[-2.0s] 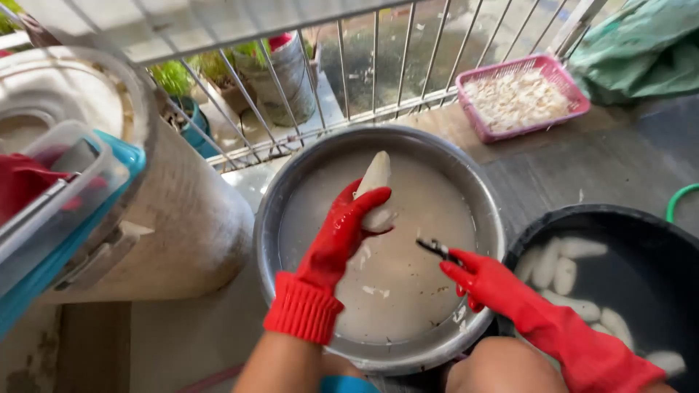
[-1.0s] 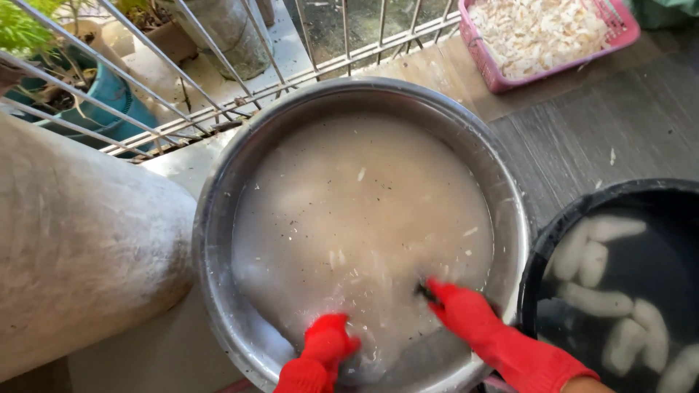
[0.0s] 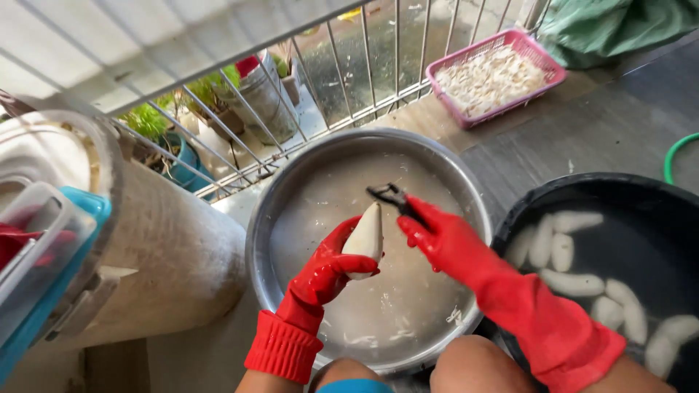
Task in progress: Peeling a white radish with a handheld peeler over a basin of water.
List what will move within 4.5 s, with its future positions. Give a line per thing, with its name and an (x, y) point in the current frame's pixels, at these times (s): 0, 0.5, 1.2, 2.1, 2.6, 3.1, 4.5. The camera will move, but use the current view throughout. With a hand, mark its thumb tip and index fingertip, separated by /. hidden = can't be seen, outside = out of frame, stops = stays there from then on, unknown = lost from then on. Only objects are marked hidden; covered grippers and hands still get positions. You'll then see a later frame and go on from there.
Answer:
black handheld peeler: (398, 201) (414, 222) (417, 219) (404, 225) (391, 200) (402, 247) (387, 245)
short tapered white radish: (364, 240) (370, 217) (370, 219) (356, 207) (377, 228) (361, 213) (345, 209)
left hand: (378, 266)/(368, 217) (400, 249)/(371, 199) (400, 250)/(370, 193) (392, 233)/(348, 192) (372, 208)/(386, 216) (339, 208)/(344, 193) (377, 243)/(338, 182)
right hand: (400, 223)/(405, 202) (420, 247)/(417, 221) (431, 242)/(427, 224) (403, 246)/(409, 222) (392, 220)/(399, 205) (411, 275)/(409, 234) (402, 278)/(397, 231)

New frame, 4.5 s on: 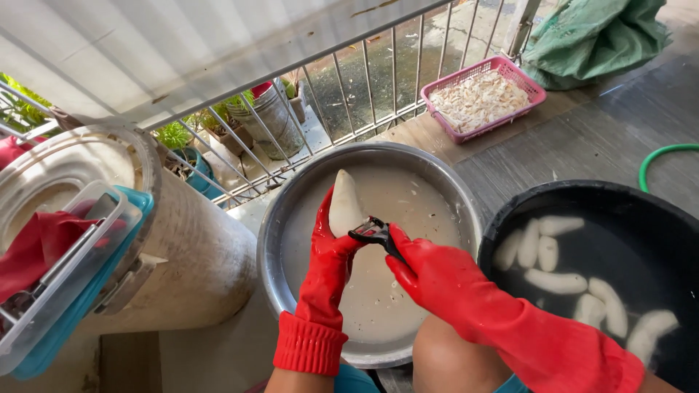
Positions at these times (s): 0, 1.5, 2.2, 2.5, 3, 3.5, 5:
black handheld peeler: (382, 237) (378, 229) (381, 203) (385, 189) (385, 225) (424, 256) (380, 233)
short tapered white radish: (346, 205) (351, 197) (354, 195) (361, 196) (349, 196) (328, 246) (347, 228)
left hand: (373, 231)/(340, 184) (380, 227)/(336, 184) (378, 218)/(331, 181) (382, 217)/(336, 182) (368, 218)/(326, 185) (326, 238)/(322, 235) (332, 210)/(336, 221)
right hand: (394, 263)/(391, 226) (387, 259)/(392, 224) (382, 226)/(391, 198) (386, 215)/(396, 186) (390, 253)/(394, 220) (429, 266)/(437, 264) (390, 252)/(389, 230)

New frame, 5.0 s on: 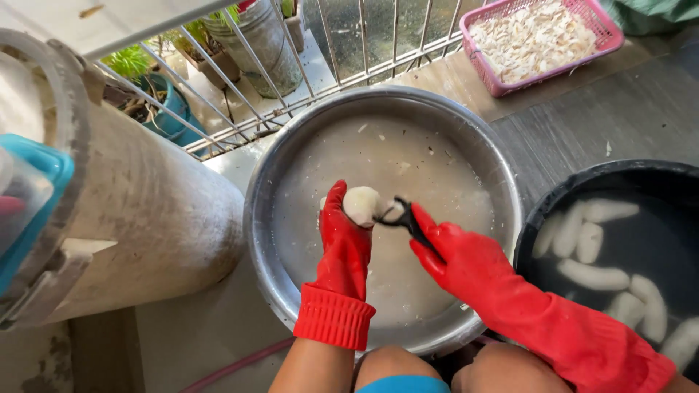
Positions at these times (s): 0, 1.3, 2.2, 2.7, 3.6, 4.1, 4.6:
black handheld peeler: (406, 218) (435, 192) (449, 165) (457, 177) (421, 201) (446, 263) (416, 276)
short tapered white radish: (362, 205) (385, 174) (408, 165) (396, 170) (380, 168) (398, 188) (530, 288)
left hand: (344, 181)/(346, 193) (375, 150)/(376, 167) (425, 153)/(395, 140) (368, 148)/(392, 158) (393, 158)/(362, 149) (390, 162)/(402, 156) (588, 275)/(559, 264)
right hand: (420, 246)/(417, 214) (445, 229)/(448, 182) (451, 181)/(441, 167) (459, 209)/(469, 164) (430, 242)/(435, 186) (453, 284)/(448, 248) (459, 294)/(447, 286)

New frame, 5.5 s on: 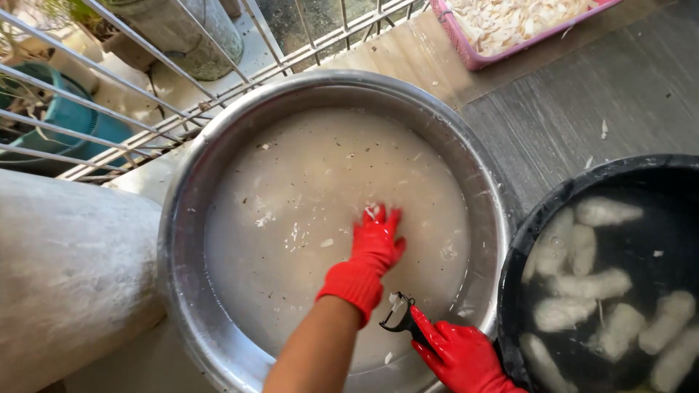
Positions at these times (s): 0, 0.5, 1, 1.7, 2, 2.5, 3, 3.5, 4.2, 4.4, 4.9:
black handheld peeler: (404, 319) (402, 320) (404, 322) (395, 247) (331, 292) outside (346, 356) (332, 288) (340, 362) (325, 287) (360, 287)
long slender white radish: hidden hidden hidden (283, 272) (284, 340) (248, 329) (242, 346) (284, 326) (275, 272) (302, 263) (302, 292)
left hand: (400, 238)/(392, 206) (336, 230)/(343, 212) (348, 269)/(334, 237) (291, 306)/(276, 250) outside/(280, 286) outside/(255, 281) outside/(233, 287) outside/(250, 286) (344, 351)/(245, 256) (340, 337)/(266, 261) (299, 344)/(286, 262)
right hand: (415, 339)/(413, 308) (413, 340)/(410, 306) (414, 340)/(413, 308) (405, 279)/(404, 248) (346, 346)/(348, 273) outside/(307, 384) outside/(354, 319) (340, 377)/(358, 266) outside/(352, 324) (332, 384)/(343, 275) (343, 359)/(372, 268)

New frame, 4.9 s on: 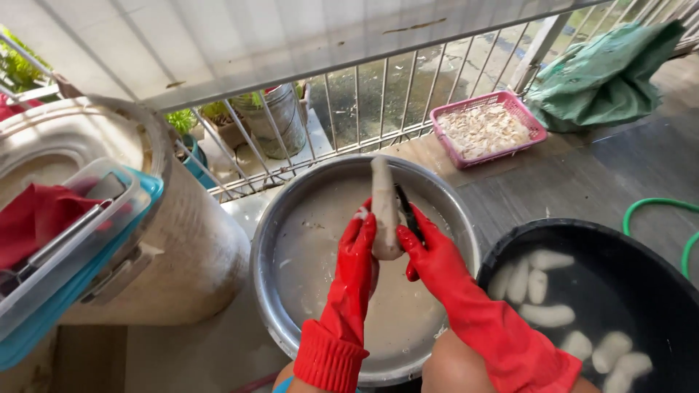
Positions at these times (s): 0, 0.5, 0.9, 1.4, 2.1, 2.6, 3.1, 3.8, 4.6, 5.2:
black handheld peeler: (406, 210) (417, 175) (406, 205) (404, 180) (407, 212) (411, 184) (396, 214) (394, 215) (419, 207) (416, 197)
long slender white radish: (383, 210) (388, 213) (374, 205) (384, 202) (380, 197) (382, 197) (374, 194) (374, 190) (399, 208) (404, 222)
left hand: (383, 222)/(374, 204) (410, 247)/(391, 215) (398, 249)/(380, 207) (403, 249)/(381, 207) (390, 238)/(366, 202) (394, 234)/(367, 202) (373, 223)/(356, 194) (386, 227)/(356, 191) (381, 211)/(387, 198) (424, 235)/(411, 221)
right hand: (400, 230)/(409, 212) (413, 198)/(419, 177) (412, 232)/(413, 195) (405, 214)/(409, 176) (405, 240)/(414, 207) (405, 215)/(418, 183) (401, 241)/(405, 203) (398, 244)/(401, 214) (411, 223)/(411, 217) (418, 215)/(423, 194)

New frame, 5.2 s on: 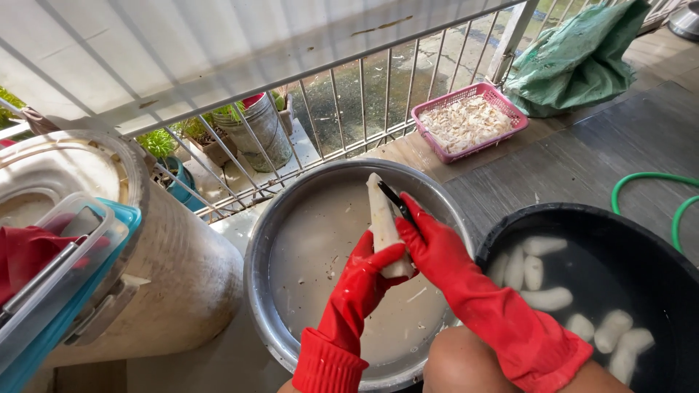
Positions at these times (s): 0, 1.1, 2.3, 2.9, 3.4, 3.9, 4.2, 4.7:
black handheld peeler: (395, 200) (399, 184) (400, 186) (378, 245) (387, 223) (376, 234) (383, 220) (386, 224)
long slender white radish: (386, 226) (383, 211) (375, 202) (359, 194) (366, 202) (355, 199) (366, 194) (364, 195)
left hand: (405, 237)/(394, 223) (409, 245)/(375, 204) (390, 238)/(358, 206) (364, 225)/(345, 206) (380, 239)/(350, 210) (340, 210)/(354, 201) (372, 232)/(355, 202) (387, 230)/(357, 204)
right hand: (398, 218)/(403, 195) (404, 219)/(405, 178) (393, 223)/(402, 186) (376, 262)/(382, 226) (386, 247)/(390, 213) (384, 262)/(379, 217) (388, 257)/(389, 212) (387, 259)/(387, 217)

